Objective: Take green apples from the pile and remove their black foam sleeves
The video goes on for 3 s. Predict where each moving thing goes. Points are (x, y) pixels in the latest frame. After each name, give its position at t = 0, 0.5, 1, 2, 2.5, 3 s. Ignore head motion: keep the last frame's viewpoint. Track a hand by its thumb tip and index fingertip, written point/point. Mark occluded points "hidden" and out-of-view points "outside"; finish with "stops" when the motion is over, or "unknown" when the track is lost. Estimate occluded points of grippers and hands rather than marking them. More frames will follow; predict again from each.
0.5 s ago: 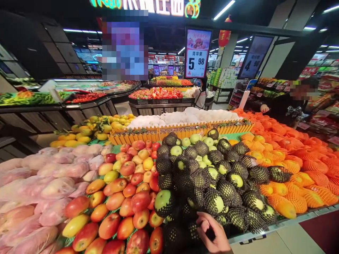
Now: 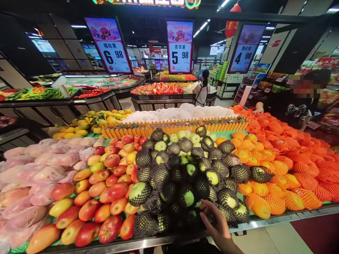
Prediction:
bunch of black foam sleeves: hidden (211, 230) (221, 213) (177, 201) (211, 206) (251, 193)
right hand: (202, 212)/(201, 202) (229, 231)/(212, 196) (229, 205)/(221, 194) (192, 201)/(196, 202) (215, 197)/(214, 201) (262, 192)/(244, 182)

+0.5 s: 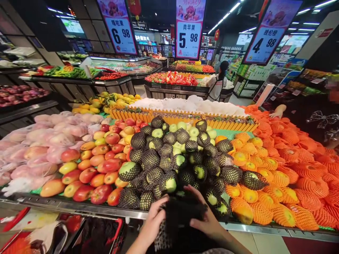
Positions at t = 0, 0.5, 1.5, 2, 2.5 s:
bunch of black foam sleeves: (179, 217) (195, 205) (155, 184) (187, 197) (228, 194)
left hand: (164, 205)/(165, 198) (187, 211)/(186, 204) (142, 187)/(143, 188) (177, 209)/(177, 210) (182, 168)/(182, 154)
right hand: (192, 223)/(188, 188) (204, 200)/(202, 189) (168, 187)/(172, 190) (191, 189)/(189, 193) (240, 195)/(225, 182)

